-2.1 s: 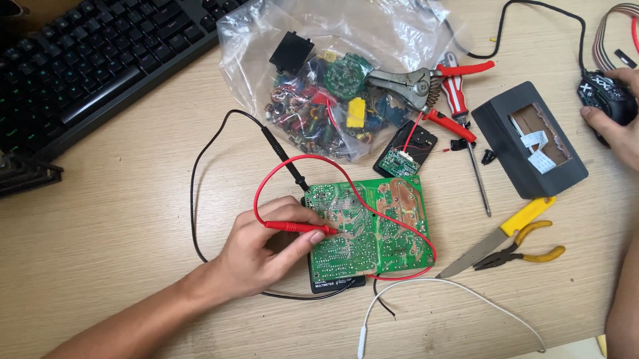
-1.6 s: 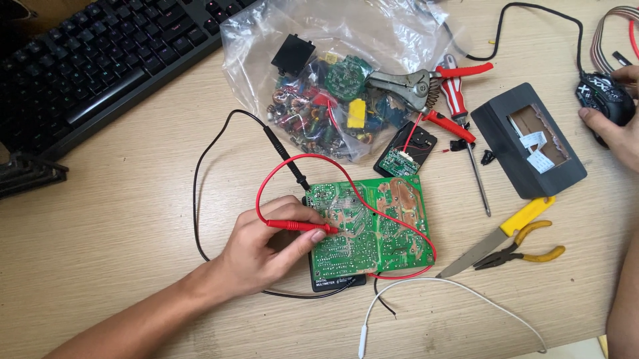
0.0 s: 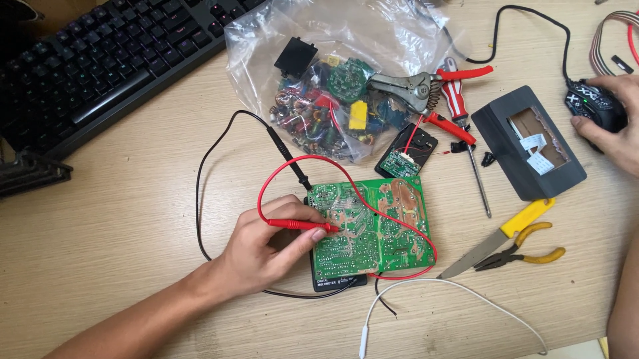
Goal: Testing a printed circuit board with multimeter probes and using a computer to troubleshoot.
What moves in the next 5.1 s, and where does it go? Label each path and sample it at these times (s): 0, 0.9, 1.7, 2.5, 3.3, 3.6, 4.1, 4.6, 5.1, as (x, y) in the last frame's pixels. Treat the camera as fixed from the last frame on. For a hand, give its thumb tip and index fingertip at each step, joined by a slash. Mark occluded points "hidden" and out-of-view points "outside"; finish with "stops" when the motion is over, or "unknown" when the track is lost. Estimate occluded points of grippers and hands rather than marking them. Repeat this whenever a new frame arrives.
red multimeter probe: (304, 225) (304, 225) (301, 217) (301, 218) (300, 217) (296, 212) (302, 219) stops
left hand: (322, 233)/(324, 224) (322, 231)/(326, 219) (318, 222)/(322, 212) stops
right hand: (577, 120)/(591, 82) (582, 116)/(588, 82) (571, 120)/(577, 88) (574, 113)/(597, 77) stops

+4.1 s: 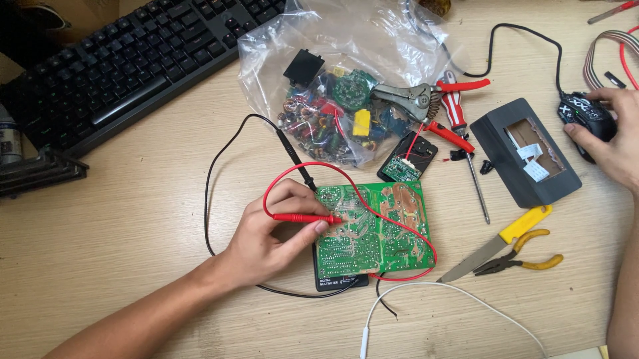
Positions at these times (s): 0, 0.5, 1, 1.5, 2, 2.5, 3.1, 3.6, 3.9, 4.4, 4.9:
red multimeter probe: (308, 218) (307, 216) (306, 216) (306, 218) (306, 217) (307, 217) (306, 217) (306, 217) (303, 213) (302, 213) (287, 198)
black patterned computer mouse: (587, 121) (587, 121) (587, 121) (591, 119) (592, 119) (592, 120) (592, 119) (592, 119) (583, 126) (561, 122) (561, 122)
left hand: (324, 224)/(328, 214) (323, 223)/(327, 212) (322, 220)/(326, 210) (323, 223)/(326, 212) (323, 223)/(326, 212) (324, 223)/(327, 212) (323, 223)/(326, 212) (323, 223)/(326, 213) (322, 218)/(322, 207) (319, 219)/(321, 208) (307, 198)/(307, 187)
right hand: (569, 126)/(591, 96) (569, 127)/(590, 95) (570, 127)/(591, 94) (574, 122)/(594, 93) (574, 123)/(595, 94) (575, 124)/(596, 94) (575, 125)/(595, 94) (573, 125)/(594, 93) (556, 122)/(564, 102) (426, 273)/(413, 186) (427, 279)/(410, 184)

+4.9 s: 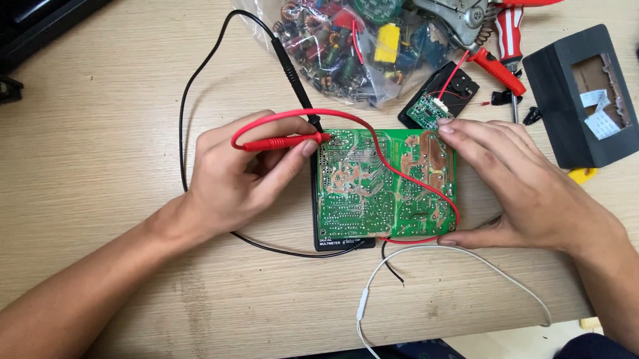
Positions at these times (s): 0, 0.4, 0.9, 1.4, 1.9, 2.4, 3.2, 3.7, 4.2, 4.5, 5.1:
red multimeter probe: (287, 143) (279, 141) (293, 129) (336, 150) (318, 123) (305, 103) (320, 188) (267, 174) (293, 141) (280, 143) (268, 139)
left hand: (312, 144)/(313, 130) (305, 143)/(306, 132) (316, 145)/(316, 126) (329, 158)/(330, 136) (328, 148)/(320, 137) (322, 137)/(321, 120) (339, 160)/(320, 153) (311, 154)/(272, 177) (332, 157)/(313, 145) (319, 155)/(318, 143) (310, 149)/(312, 145)

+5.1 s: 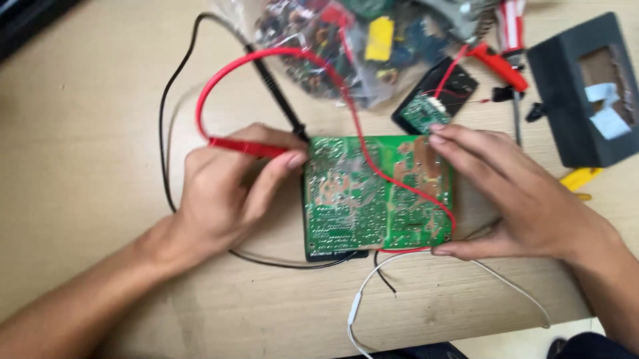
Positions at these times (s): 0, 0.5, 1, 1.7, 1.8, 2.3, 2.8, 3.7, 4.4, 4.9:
red multimeter probe: (252, 149) (258, 146) (275, 165) (319, 186) (303, 162) (319, 186) (287, 143) (322, 197) (337, 219) (280, 144)
large green circuit board: (379, 193) (373, 194) (384, 196) (401, 200) stops
left hand: (297, 159)/(300, 153) (305, 157)/(302, 152) (320, 175)/(308, 157) (329, 182)/(317, 172) (331, 181)/(316, 173) (328, 186)/(321, 170) (328, 170)/(321, 165) (336, 185)/(324, 176) (349, 187)/(326, 175) (322, 164)/(316, 157)
right hand: (433, 254)/(433, 142) (434, 254)/(433, 143) (432, 255)/(434, 144) (427, 254)/(442, 149) stops

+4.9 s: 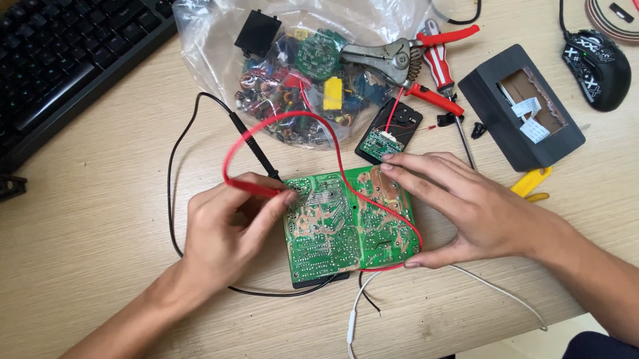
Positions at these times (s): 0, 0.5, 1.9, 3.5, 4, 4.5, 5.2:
red multimeter probe: (254, 188) (280, 206) (236, 198) (241, 203) (239, 207) (239, 199) (251, 205)
large green circuit board: (351, 222) (352, 222) (336, 220) (343, 214) (343, 214) (343, 214) (336, 217)
left hand: (291, 200)/(286, 195) (300, 214)/(298, 196) (267, 194)/(262, 192) (267, 204)/(271, 190) (263, 207)/(271, 193) (269, 196)/(264, 193) (273, 206)/(271, 198)

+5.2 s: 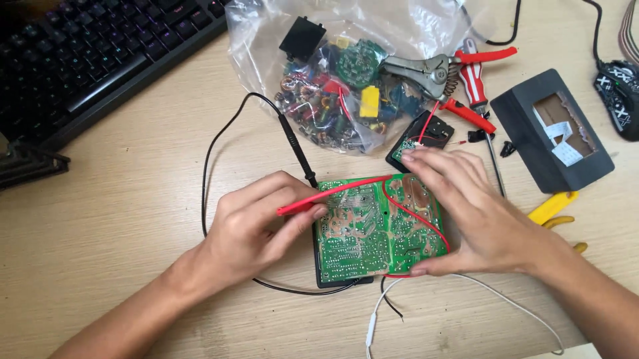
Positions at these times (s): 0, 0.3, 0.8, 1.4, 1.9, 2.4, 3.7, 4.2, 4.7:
red multimeter probe: (299, 208) (295, 209) (294, 201) (281, 196) (286, 204) (293, 184) (317, 228) (305, 237) (287, 228)
left hand: (320, 212)/(318, 204) (322, 214)/(326, 203) (322, 206)/(324, 195) (308, 207)/(306, 198) (312, 208)/(306, 199) (319, 203)/(313, 195) (336, 224)/(332, 205) (334, 229)/(332, 211) (328, 222)/(326, 208)
right hand: (412, 278)/(406, 161) (415, 288)/(402, 173) stops

